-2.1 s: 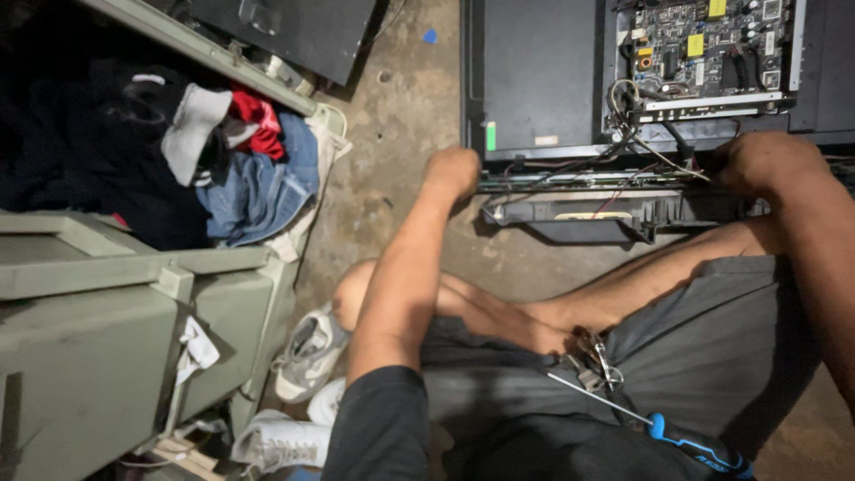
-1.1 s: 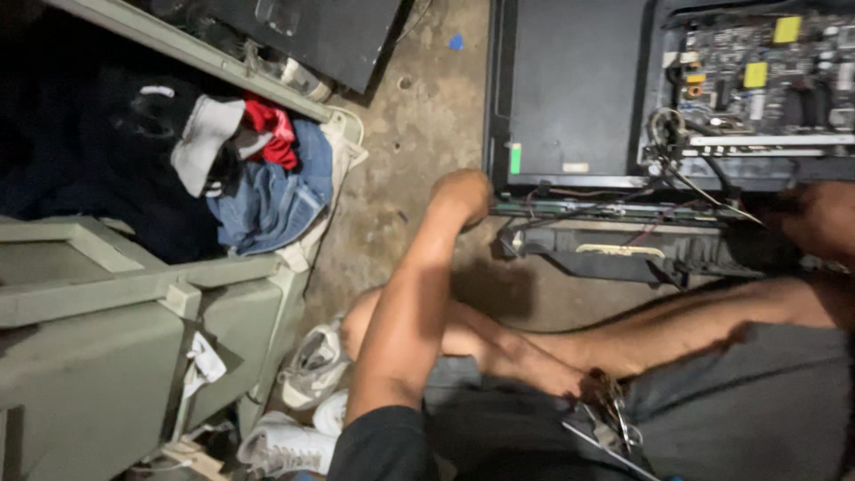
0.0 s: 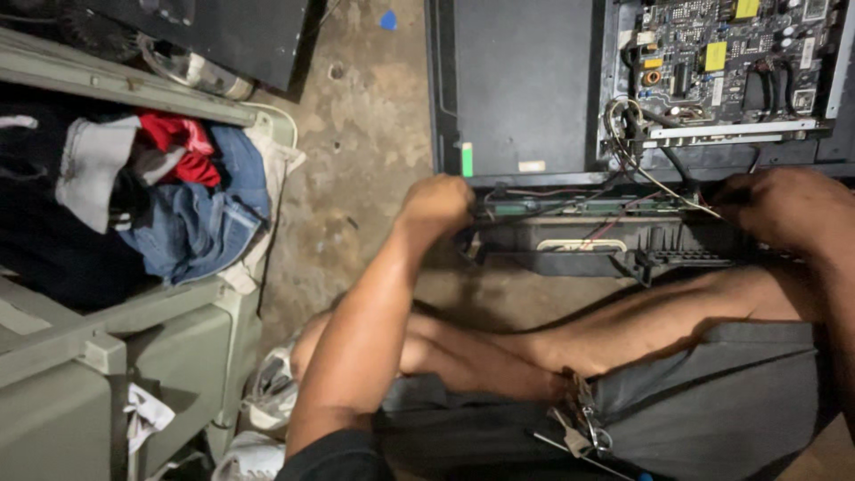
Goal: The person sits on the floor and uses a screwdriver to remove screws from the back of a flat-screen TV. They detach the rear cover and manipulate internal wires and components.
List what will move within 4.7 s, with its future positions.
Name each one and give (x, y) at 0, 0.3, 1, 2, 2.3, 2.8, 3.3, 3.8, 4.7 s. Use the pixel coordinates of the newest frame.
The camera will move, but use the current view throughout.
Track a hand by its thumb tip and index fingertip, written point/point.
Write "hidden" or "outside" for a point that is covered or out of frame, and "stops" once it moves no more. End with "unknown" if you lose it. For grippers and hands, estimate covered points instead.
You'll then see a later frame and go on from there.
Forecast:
long black plastic TV cover strip: (684, 246) (684, 246) (684, 246) (684, 246) (684, 246) (684, 246) (684, 246) (737, 235) (737, 227)
left hand: (462, 219)/(459, 210) (464, 208)/(464, 207) (472, 199)/(465, 203) (593, 214)/(592, 211) (605, 209)/(593, 202) (610, 202)/(599, 194) stops
right hand: (723, 213)/(718, 195) (727, 215)/(716, 194) (740, 211)/(728, 193) (751, 202)/(747, 189) (755, 202)/(749, 190) (745, 194)/(776, 177) (813, 164)/(833, 148) (725, 256)/(710, 208) (720, 239)/(708, 195)

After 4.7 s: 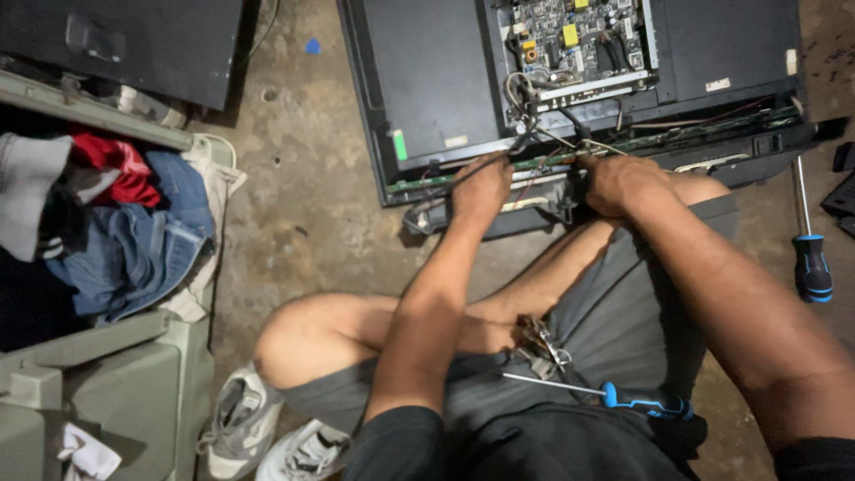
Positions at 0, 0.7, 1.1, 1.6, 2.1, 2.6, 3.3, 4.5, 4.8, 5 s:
long black plastic TV cover strip: (615, 182) (618, 178) (614, 177) (611, 179) (613, 182) (608, 183) (601, 190) stops
left hand: (511, 167)/(503, 163) (510, 165)/(502, 164) (514, 170)/(506, 164) (511, 165)/(505, 160) (517, 160)/(510, 156) (520, 157)/(512, 152) stops
right hand: (597, 183)/(583, 154) (606, 178)/(599, 163) (656, 121)/(651, 114) (715, 135)/(727, 105) (716, 138)/(730, 114) (757, 113)/(763, 102) outside (842, 130)/outside (843, 130)/outside (831, 136)/outside

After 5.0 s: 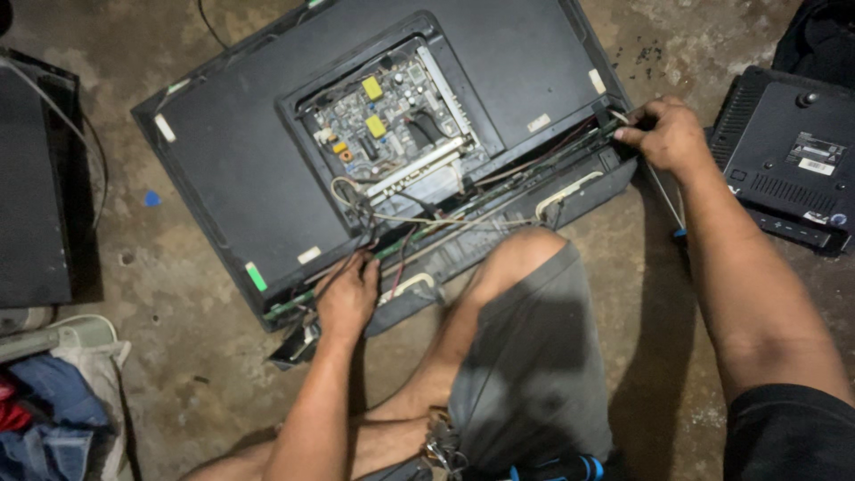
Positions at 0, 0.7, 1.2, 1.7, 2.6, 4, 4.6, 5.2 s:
blue and black screwdriver: (526, 472) (526, 472) (526, 472) (526, 472) (526, 472) (526, 472) (526, 472) outside
left hand: (375, 261)/(367, 257) (380, 260)/(369, 264) (379, 260)/(370, 266) (382, 261)/(373, 267) (390, 280)/(383, 268) (392, 284)/(387, 272) (317, 287)/(312, 276) outside/(19, 476)
right hand: (622, 136)/(637, 121) (625, 132)/(642, 115) (639, 133)/(642, 115) (642, 127)/(640, 102) (514, 192)/(511, 180) (497, 213)/(498, 206) (543, 256)/(545, 246) outside

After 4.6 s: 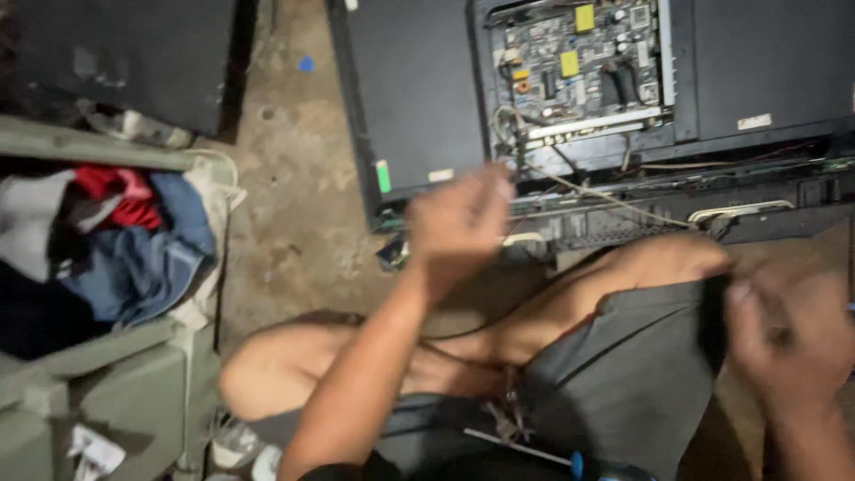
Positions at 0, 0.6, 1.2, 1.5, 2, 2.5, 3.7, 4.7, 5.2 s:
blue and black screwdriver: (577, 465) (532, 469) (610, 452) (675, 427) (654, 279) (658, 281) (647, 282) (650, 284) (642, 286)
left hand: (498, 191)/(495, 177) (176, 222)/(181, 212) (206, 207)/(214, 196) (320, 191)/(332, 182) (396, 215)/(391, 212) (402, 224)/(400, 220) (404, 225)/(406, 220) (410, 228)/(406, 221) (411, 228)/(406, 222)
right hand: (746, 290)/(757, 282) outside/(531, 450) outside/(646, 439) (693, 450)/(707, 392) (623, 350)/(623, 322) (617, 345)/(618, 321) (609, 341)/(612, 317) stops

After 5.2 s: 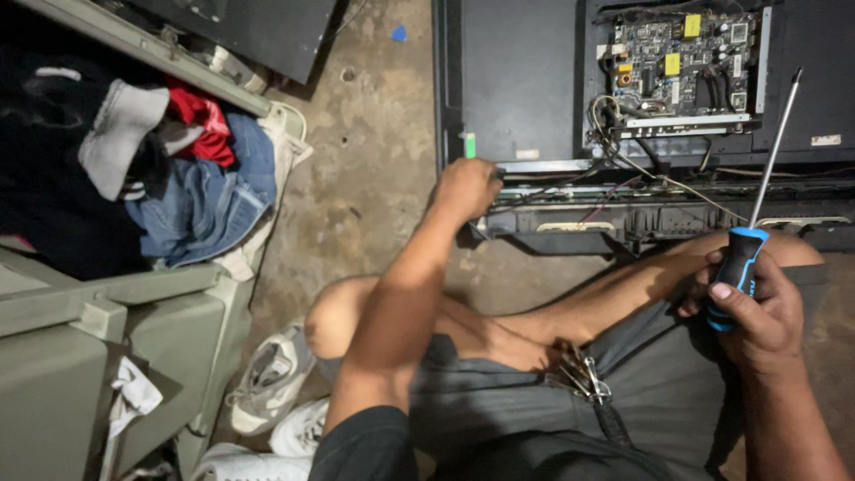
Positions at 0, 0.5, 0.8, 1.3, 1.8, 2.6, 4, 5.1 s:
blue and black screwdriver: (747, 239) (752, 245) (751, 246) (746, 244) (745, 249) (731, 262) (731, 265) (699, 296)
left hand: (499, 183)/(492, 179) (503, 181)/(491, 181) (510, 182)/(485, 187) (509, 186)/(497, 181) (504, 182)/(491, 175) (485, 175)/(469, 178) (464, 214)/(441, 214) (466, 214)/(466, 216)
right hand: (721, 288)/(719, 268) (722, 293)/(719, 273) (721, 294)/(718, 273) (720, 292)/(716, 272) (720, 300)/(716, 278) (712, 313)/(701, 291) (707, 313)/(701, 289) (679, 346)/(676, 302)

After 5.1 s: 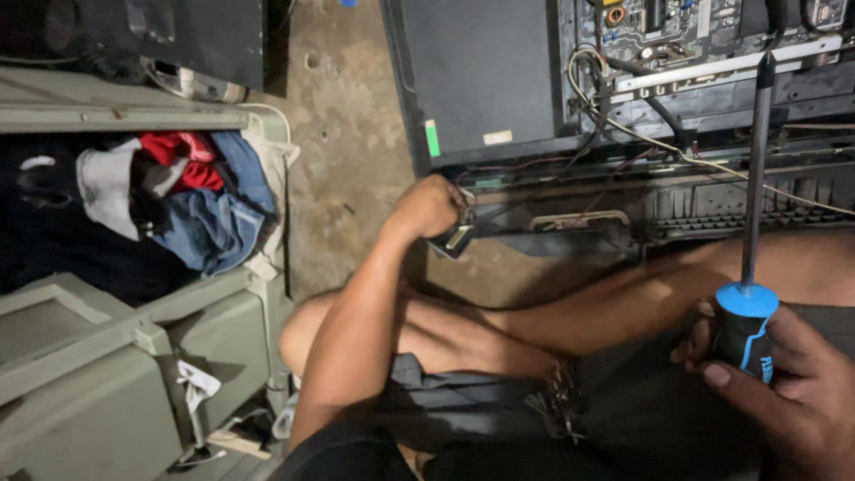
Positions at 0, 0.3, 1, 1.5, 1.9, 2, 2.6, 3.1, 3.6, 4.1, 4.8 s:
blue and black screwdriver: (747, 302) (745, 304) (738, 301) (739, 300) (740, 297) (740, 295) (749, 294) (745, 279) (758, 264) (766, 258) (788, 245)
left hand: (456, 210)/(459, 209) (452, 210)/(465, 205) (444, 209)/(462, 203) (446, 207)/(460, 201) (452, 202)/(462, 198) (455, 203)/(461, 198) (460, 190)/(452, 196) (448, 187)/(439, 196) (438, 203)/(455, 198) (559, 266)/(548, 240) (428, 151)/(427, 148)
right hand: (713, 371)/(715, 308) (707, 372)/(709, 310) (702, 366)/(702, 304) (703, 364)/(704, 304) (705, 360)/(704, 305) (708, 360)/(707, 302) (711, 360)/(711, 301) (713, 342)/(719, 281) (725, 329)/(727, 283) (731, 320)/(737, 265) (749, 309)/(762, 272)

